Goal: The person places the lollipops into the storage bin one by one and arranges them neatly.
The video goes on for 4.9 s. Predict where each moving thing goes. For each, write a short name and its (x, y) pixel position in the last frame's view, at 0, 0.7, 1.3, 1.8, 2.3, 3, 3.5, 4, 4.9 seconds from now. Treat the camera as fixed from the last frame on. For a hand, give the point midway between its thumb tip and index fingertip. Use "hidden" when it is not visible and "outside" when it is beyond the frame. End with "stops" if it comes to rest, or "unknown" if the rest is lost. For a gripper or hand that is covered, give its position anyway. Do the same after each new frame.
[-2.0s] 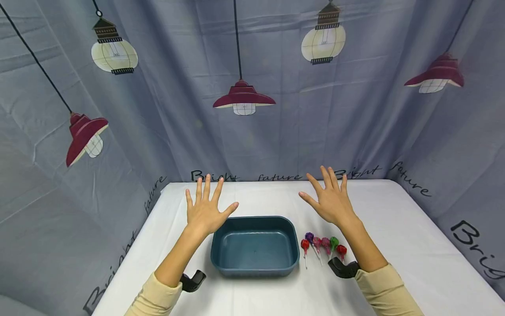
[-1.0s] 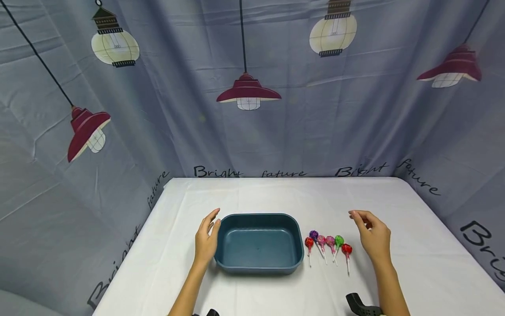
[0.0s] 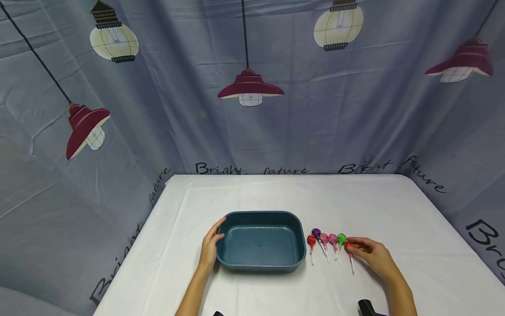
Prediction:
red lollipop: (350, 249) (350, 250) (349, 248) (329, 229) (287, 209) (240, 227) (236, 238) stops
right hand: (354, 242) (354, 245) (355, 244) (336, 226) (292, 206) (246, 225) (241, 237) (239, 237) (243, 233)

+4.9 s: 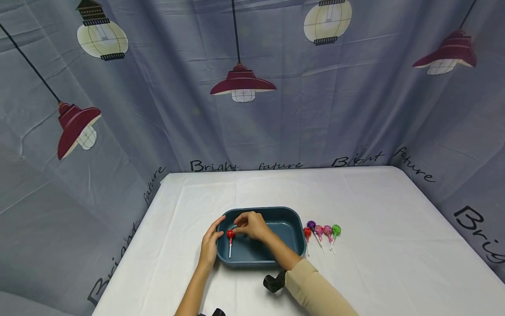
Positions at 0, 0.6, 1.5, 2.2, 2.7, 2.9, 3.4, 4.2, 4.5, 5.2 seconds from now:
green lollipop: (336, 231) (336, 231) (336, 231) (335, 229) (337, 230) (338, 227) (317, 215) (258, 211) (247, 220) (241, 233)
right hand: (240, 228) (269, 208) (345, 214) (339, 228) (341, 228) (342, 224) (322, 213) (263, 209) (252, 217) (246, 231)

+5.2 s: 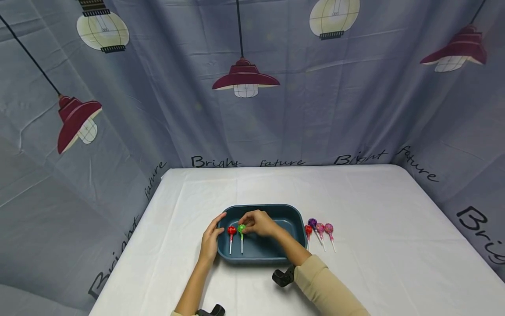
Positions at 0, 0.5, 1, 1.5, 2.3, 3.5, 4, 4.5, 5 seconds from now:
right hand: (247, 228) (245, 231) (245, 230) (252, 226) (310, 206) (337, 221) (334, 225) (335, 225) (336, 218)

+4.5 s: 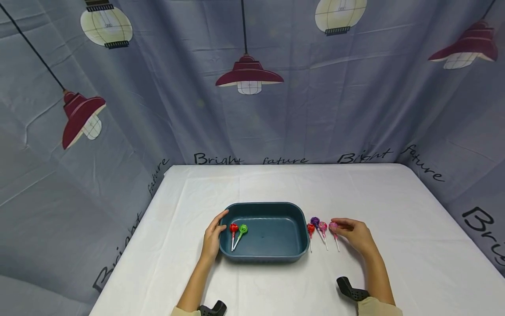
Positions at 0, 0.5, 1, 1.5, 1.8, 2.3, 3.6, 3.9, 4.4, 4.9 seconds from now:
pink lollipop: (333, 227) (333, 220) (311, 211) (282, 210) (264, 214) (252, 223) (251, 229) stops
right hand: (338, 224) (339, 217) (318, 209) (288, 208) (271, 213) (258, 220) (256, 226) (257, 224) (268, 220) (310, 208)

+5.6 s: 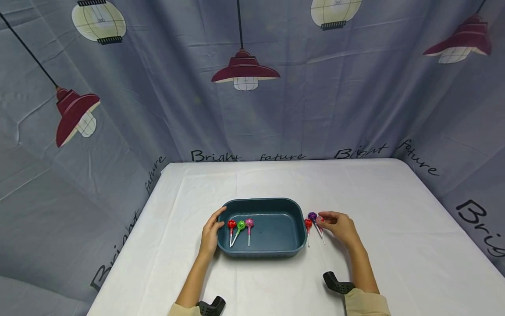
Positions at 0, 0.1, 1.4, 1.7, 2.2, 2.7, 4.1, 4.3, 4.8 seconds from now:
pink lollipop: (320, 220) (319, 221) (317, 211) (304, 207) (278, 208) (267, 214) (259, 220) stops
right hand: (325, 219) (325, 219) (322, 208) (308, 205) (284, 206) (272, 212) (264, 218) stops

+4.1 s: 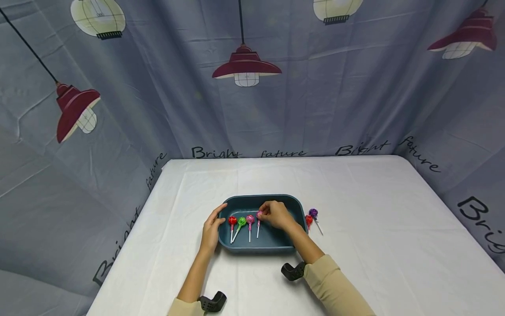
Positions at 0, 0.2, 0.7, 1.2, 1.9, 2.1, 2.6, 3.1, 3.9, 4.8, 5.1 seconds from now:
purple lollipop: (313, 213) (313, 213) (313, 213) (313, 213) (313, 213) (312, 213) (312, 213) (316, 214) (308, 203) (277, 204) (275, 207)
right hand: (265, 214) (264, 214) (266, 212) (285, 201) (324, 208) (323, 210) (321, 211) (324, 213) (315, 202) (285, 204) (280, 207)

